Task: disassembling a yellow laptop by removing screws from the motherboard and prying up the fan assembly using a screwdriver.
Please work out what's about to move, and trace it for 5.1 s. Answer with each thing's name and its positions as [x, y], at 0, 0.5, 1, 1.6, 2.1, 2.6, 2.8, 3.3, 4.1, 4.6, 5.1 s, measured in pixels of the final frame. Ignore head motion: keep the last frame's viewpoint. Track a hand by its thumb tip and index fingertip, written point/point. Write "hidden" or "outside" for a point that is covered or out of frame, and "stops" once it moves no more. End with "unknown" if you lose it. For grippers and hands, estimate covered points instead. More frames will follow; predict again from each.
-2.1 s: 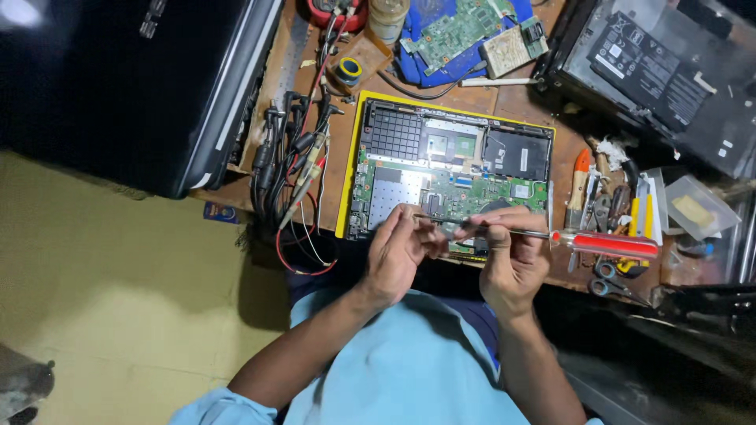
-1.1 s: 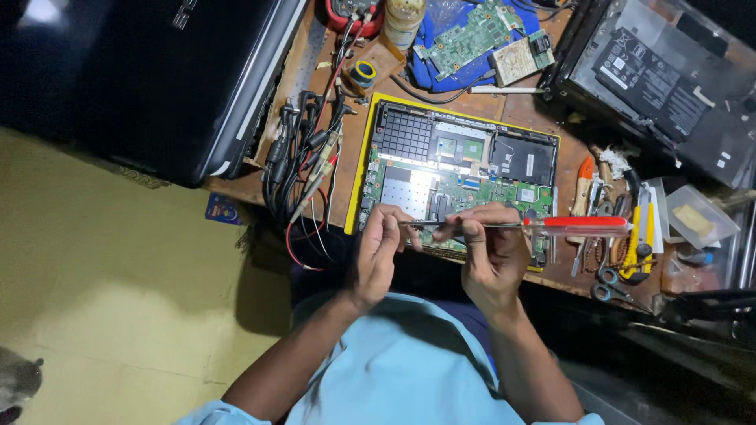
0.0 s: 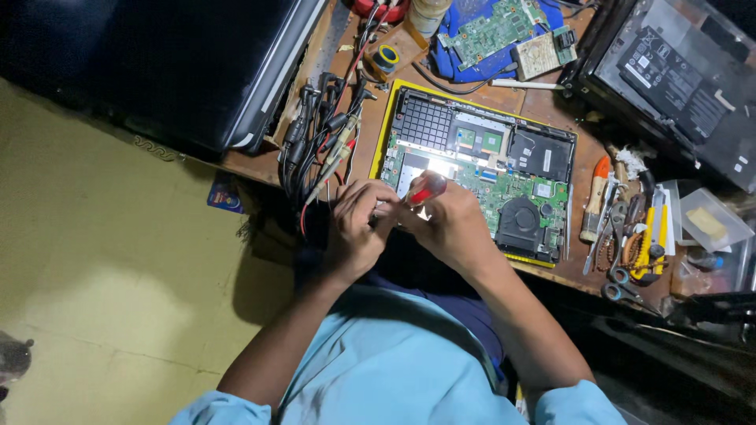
red-handled screwdriver: [422, 192] [430, 180] [425, 183] [434, 190] [428, 191] [441, 197] [424, 187] [432, 187] [476, 175] stops
left hand: [400, 201]/[395, 207] [393, 205]/[402, 214] [396, 202]/[402, 214] [380, 193]/[390, 181] [398, 188]/[401, 209] [405, 211]/[407, 221] [399, 194]/[404, 212] [405, 204]/[411, 208] [407, 212]/[396, 184] [399, 206]/[390, 188] [397, 207]/[391, 194]
right hand: [396, 209]/[408, 208] [413, 193]/[419, 181] [402, 204]/[397, 165] [428, 196]/[402, 200] [436, 208]/[401, 208] [439, 216]/[424, 191] [413, 187]/[390, 190] [439, 196]/[407, 181] [436, 185]/[433, 186] [442, 178]/[441, 181] [445, 179]/[441, 179]

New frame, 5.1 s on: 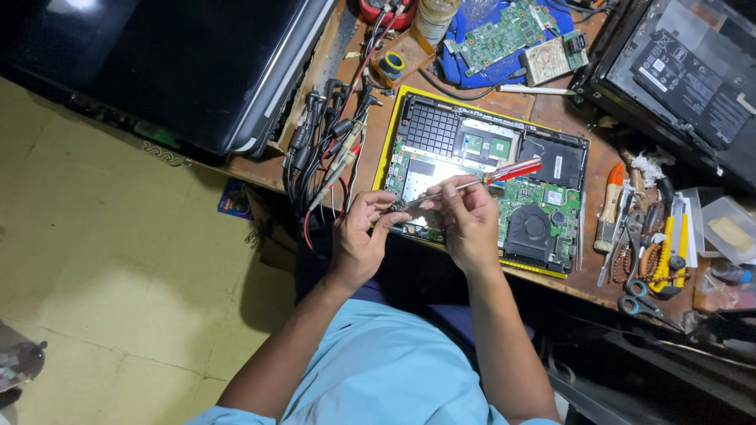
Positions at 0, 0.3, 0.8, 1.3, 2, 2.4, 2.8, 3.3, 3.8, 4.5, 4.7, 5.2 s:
red-handled screwdriver: [486, 179] [485, 179] [487, 178] [506, 200] [503, 196] [460, 190] [424, 192] [398, 187] [416, 188] [407, 186] [400, 187] [407, 189]
left hand: [400, 212]/[394, 199] [398, 211]/[393, 199] [397, 207]/[400, 208] [374, 191]/[376, 191] [368, 195]/[374, 191] [366, 209]/[379, 197] [368, 212]/[382, 199] [379, 206]/[393, 212] [396, 202]/[396, 201] [372, 213]/[406, 204] [376, 211]/[393, 207] [385, 201]/[400, 209]
right hand: [450, 184]/[447, 184] [450, 186]/[446, 185] [450, 186]/[448, 183] [466, 196]/[463, 192] [455, 193]/[451, 191] [416, 203]/[409, 205] [397, 208]/[401, 208] [378, 208]/[369, 166] [376, 195]/[422, 181] [376, 198]/[388, 176] [395, 199]/[380, 178] [391, 209]/[387, 148]

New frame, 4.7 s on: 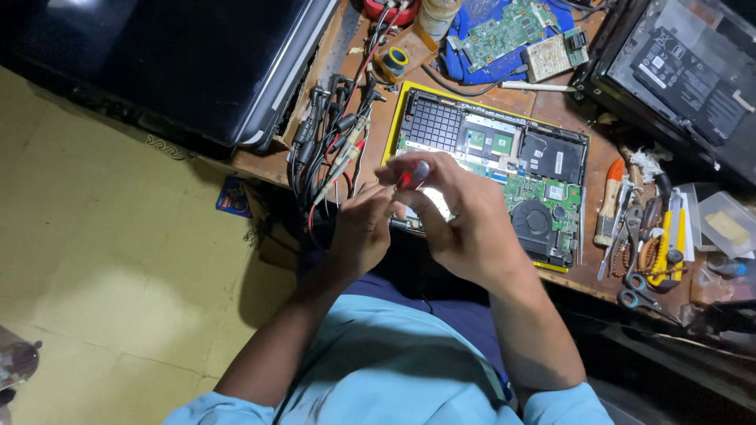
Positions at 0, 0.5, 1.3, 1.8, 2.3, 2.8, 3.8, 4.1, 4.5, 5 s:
red-handled screwdriver: [410, 178] [418, 180] [427, 174] [508, 184] [496, 178] [498, 181] stops
left hand: [380, 206]/[398, 202] [390, 196]/[405, 204] [400, 199]/[405, 210] [415, 218]/[424, 200] [412, 210]/[411, 191] [414, 212]/[412, 197] [412, 212]/[410, 193] [408, 209]/[406, 189] stops
right hand: [406, 190]/[390, 170] [402, 199]/[399, 139] [397, 187]/[429, 173] [451, 189]/[449, 186] stops

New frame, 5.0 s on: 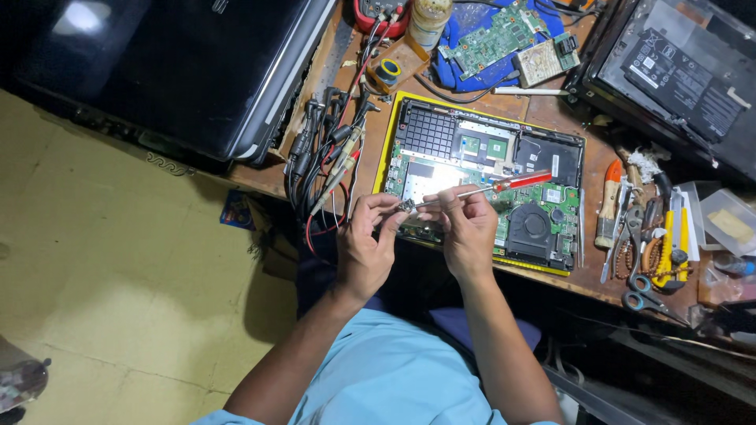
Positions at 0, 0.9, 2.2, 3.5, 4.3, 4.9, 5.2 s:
red-handled screwdriver: [493, 188] [498, 195] [504, 212] [505, 184] [425, 179] [389, 152] [416, 159]
left hand: [403, 212]/[396, 199] [412, 214]/[403, 197] [391, 200]/[395, 197] [359, 197]/[362, 178] [372, 211]/[379, 191] [383, 195]/[398, 195] [419, 211]/[405, 187]
right hand: [445, 189]/[444, 195] [450, 194]/[449, 198] [446, 199]/[445, 203] [428, 191]/[429, 189] [393, 199]/[399, 197] [387, 195]/[376, 149] [386, 178]/[423, 163]

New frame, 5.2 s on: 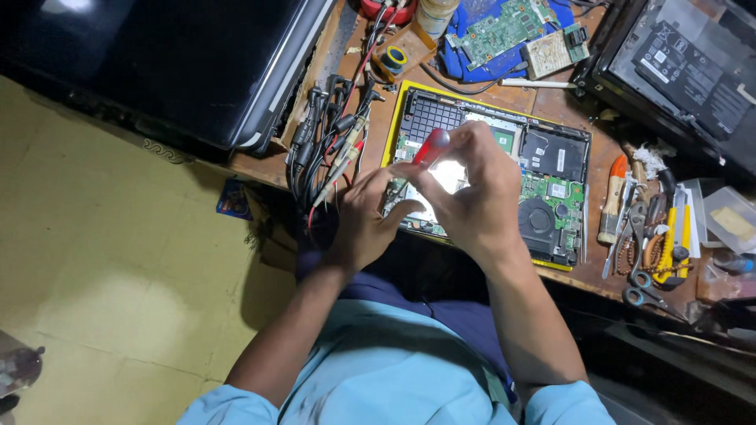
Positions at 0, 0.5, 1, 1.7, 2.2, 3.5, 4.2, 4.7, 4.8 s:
red-handled screwdriver: [428, 151] [434, 152] [426, 157] [424, 160] [477, 156] [519, 183] [535, 192] stops
left hand: [426, 205]/[411, 179] [415, 189]/[407, 172] [393, 195]/[410, 200] [393, 181]/[410, 191] [416, 205]/[412, 174] [423, 191]/[427, 192] [420, 181]/[421, 186] [424, 184]/[422, 185] [426, 184]/[422, 186]
right hand: [396, 170]/[435, 156] [407, 167]/[425, 159] [411, 174]/[417, 159] [413, 171]/[417, 153] [469, 160]/[479, 152] [457, 188]/[459, 186] [486, 183]/[484, 182] stops

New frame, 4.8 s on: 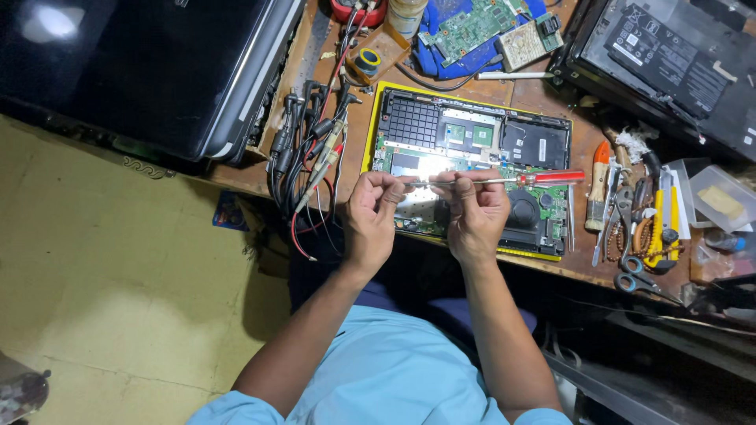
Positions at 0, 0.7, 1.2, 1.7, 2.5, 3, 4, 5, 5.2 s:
red-handled screwdriver: [515, 179] [515, 202] [499, 216] [476, 217] [486, 198] [486, 207] [486, 210] [538, 203] [536, 193]
left hand: [402, 181]/[399, 183] [411, 220]/[421, 201] [410, 221]/[420, 202] [454, 232]/[441, 216] [441, 222]/[453, 215] [426, 220]/[454, 228] [444, 222]/[462, 217] [445, 217]/[453, 190] [444, 209]/[452, 190]
right hand: [464, 175]/[462, 175] [455, 215]/[457, 214] [443, 227]/[443, 226] [443, 226]/[442, 234] [467, 211]/[486, 194] [474, 221]/[452, 185] [474, 221]/[469, 213] [553, 197]/[550, 192] [545, 185]/[544, 182]

